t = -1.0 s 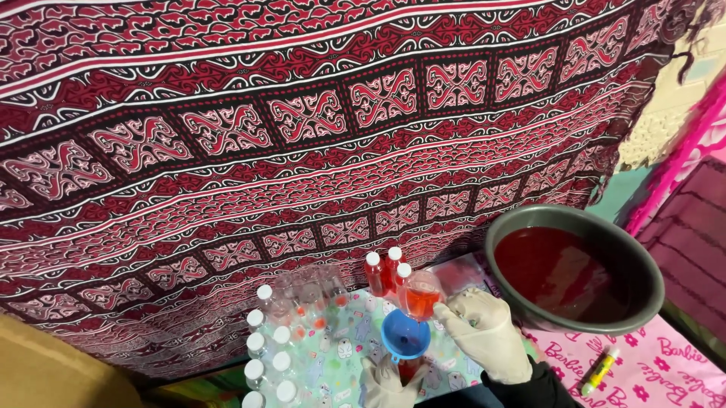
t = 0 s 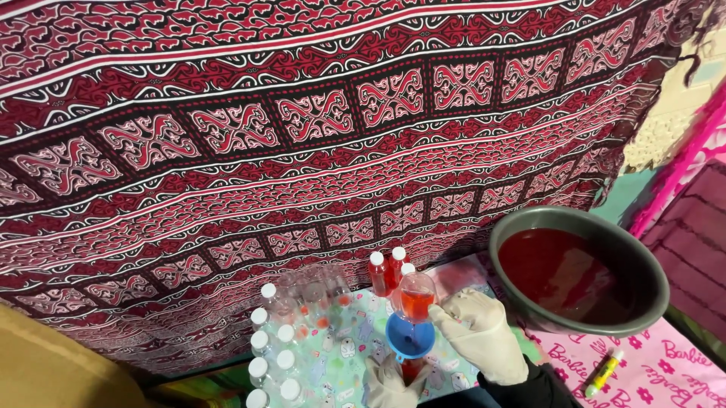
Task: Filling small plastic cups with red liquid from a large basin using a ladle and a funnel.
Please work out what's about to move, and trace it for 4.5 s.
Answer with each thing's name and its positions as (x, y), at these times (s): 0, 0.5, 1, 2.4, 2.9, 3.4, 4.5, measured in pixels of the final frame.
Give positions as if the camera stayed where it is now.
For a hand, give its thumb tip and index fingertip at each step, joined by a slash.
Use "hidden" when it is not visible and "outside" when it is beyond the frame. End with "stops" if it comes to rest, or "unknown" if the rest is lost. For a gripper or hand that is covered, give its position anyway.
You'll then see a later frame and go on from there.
clear plastic measuring scoop: (416, 297) (410, 297) (402, 298) (391, 291) (391, 286) (392, 279) (410, 269)
right hand: (436, 315)/(450, 327) (428, 314)/(446, 327) (422, 314)/(437, 326) (411, 306)/(427, 316) (410, 300)/(420, 309) (411, 293)/(421, 302) (427, 286)/(436, 298)

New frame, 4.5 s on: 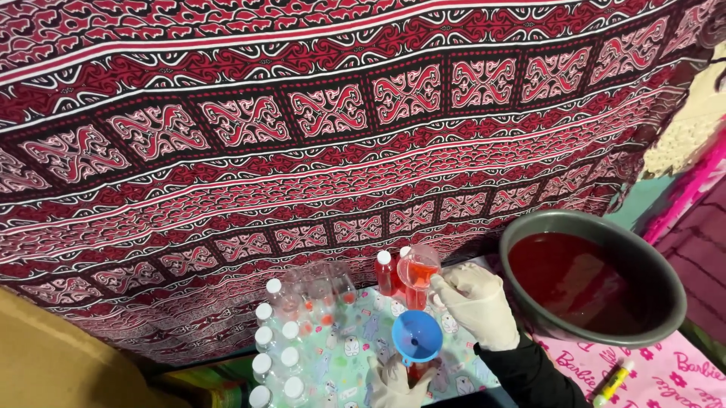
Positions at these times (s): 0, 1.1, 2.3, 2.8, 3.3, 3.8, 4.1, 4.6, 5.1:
clear plastic measuring scoop: (420, 267) (434, 272) (434, 283) (424, 290) (414, 292) (402, 292) (400, 289) (399, 286) (399, 282)
left hand: (435, 370)/(404, 352) (434, 368)/(408, 352) (434, 368)/(405, 352) (436, 369)/(411, 352) (437, 369)/(421, 359) (438, 371)/(419, 355) (438, 371)/(414, 351) (438, 373)/(415, 354) (439, 373)/(405, 356)
right hand: (437, 285)/(446, 298) (454, 290)/(463, 300) (454, 302)/(465, 314) (443, 309)/(457, 321) (433, 310)/(449, 322) (423, 309)/(439, 321) (420, 306)/(433, 317) (417, 302)/(431, 312) (419, 298)/(431, 308)

